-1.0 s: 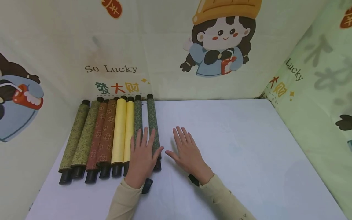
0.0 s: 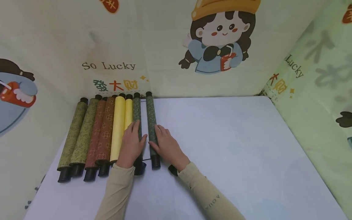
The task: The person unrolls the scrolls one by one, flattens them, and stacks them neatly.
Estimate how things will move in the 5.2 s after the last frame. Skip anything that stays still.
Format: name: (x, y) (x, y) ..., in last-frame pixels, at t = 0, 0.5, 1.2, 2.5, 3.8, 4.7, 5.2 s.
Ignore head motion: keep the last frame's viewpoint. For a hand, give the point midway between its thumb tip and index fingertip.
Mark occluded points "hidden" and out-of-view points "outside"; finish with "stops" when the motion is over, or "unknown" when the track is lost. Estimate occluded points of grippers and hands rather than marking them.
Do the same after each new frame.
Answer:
dark green patterned scroll: (145, 128) (145, 128) (145, 128) (148, 127) (173, 127) (186, 134) (186, 137)
left hand: (140, 128) (135, 128) (138, 130) (142, 130) (169, 134) (182, 141) (182, 142)
right hand: (151, 134) (149, 137) (149, 137) (152, 134) (177, 140) (191, 147) (191, 148)

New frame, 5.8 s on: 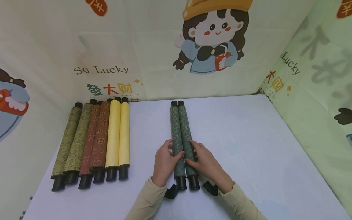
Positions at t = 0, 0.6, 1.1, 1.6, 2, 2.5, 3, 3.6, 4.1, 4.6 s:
left hand: (178, 147) (175, 147) (173, 149) (172, 151) (173, 152) (169, 151) (166, 152) (166, 153) (162, 153) (161, 154)
right hand: (187, 152) (190, 150) (192, 151) (191, 152) (194, 151) (199, 150) (200, 150) (201, 150) (204, 149) (206, 149)

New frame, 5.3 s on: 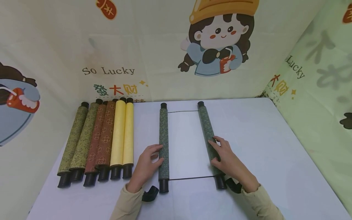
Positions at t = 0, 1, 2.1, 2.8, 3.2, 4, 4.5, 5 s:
left hand: (162, 155) (164, 156) (161, 156) (157, 156) (157, 156) (158, 154) (154, 154) (153, 155)
right hand: (213, 151) (213, 151) (215, 150) (218, 149) (221, 149) (224, 148) (222, 148) (225, 147)

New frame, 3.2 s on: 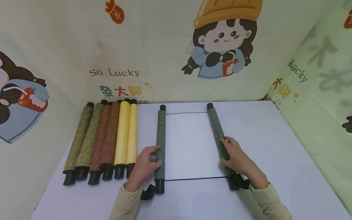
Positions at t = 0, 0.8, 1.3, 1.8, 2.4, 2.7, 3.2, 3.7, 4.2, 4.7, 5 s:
left hand: (160, 156) (161, 155) (157, 154) (156, 155) (156, 155) (156, 155) (157, 156) (153, 156) (155, 154) (151, 152) (149, 151)
right hand: (223, 150) (226, 149) (224, 149) (227, 149) (224, 149) (224, 149) (225, 148) (232, 146) (233, 146) (237, 146) (237, 145)

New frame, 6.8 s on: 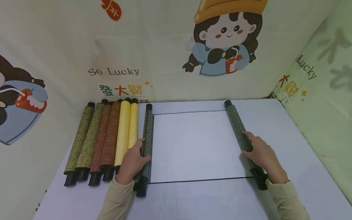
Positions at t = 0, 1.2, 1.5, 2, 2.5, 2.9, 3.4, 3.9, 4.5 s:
dark green patterned scroll: (195, 144) (217, 139) (224, 138) (233, 136) (241, 133) stops
left hand: (145, 149) (166, 143) (174, 140) (184, 136) (195, 134) (199, 132) (202, 133) (199, 135) (201, 137)
right hand: (245, 144) (269, 137) (279, 136) (290, 134) (295, 131) (297, 131) (296, 130) (296, 130) (293, 132)

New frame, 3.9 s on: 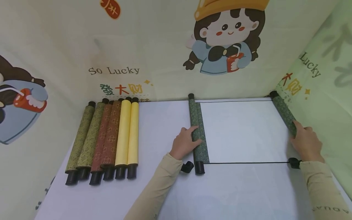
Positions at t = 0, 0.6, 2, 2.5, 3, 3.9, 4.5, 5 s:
left hand: (200, 134) (202, 136) (174, 135) (164, 138) (157, 137) (140, 135) (128, 134) (125, 133)
right hand: (299, 130) (295, 131) (261, 119) (248, 121) (233, 123) (186, 129) (157, 133) (140, 139)

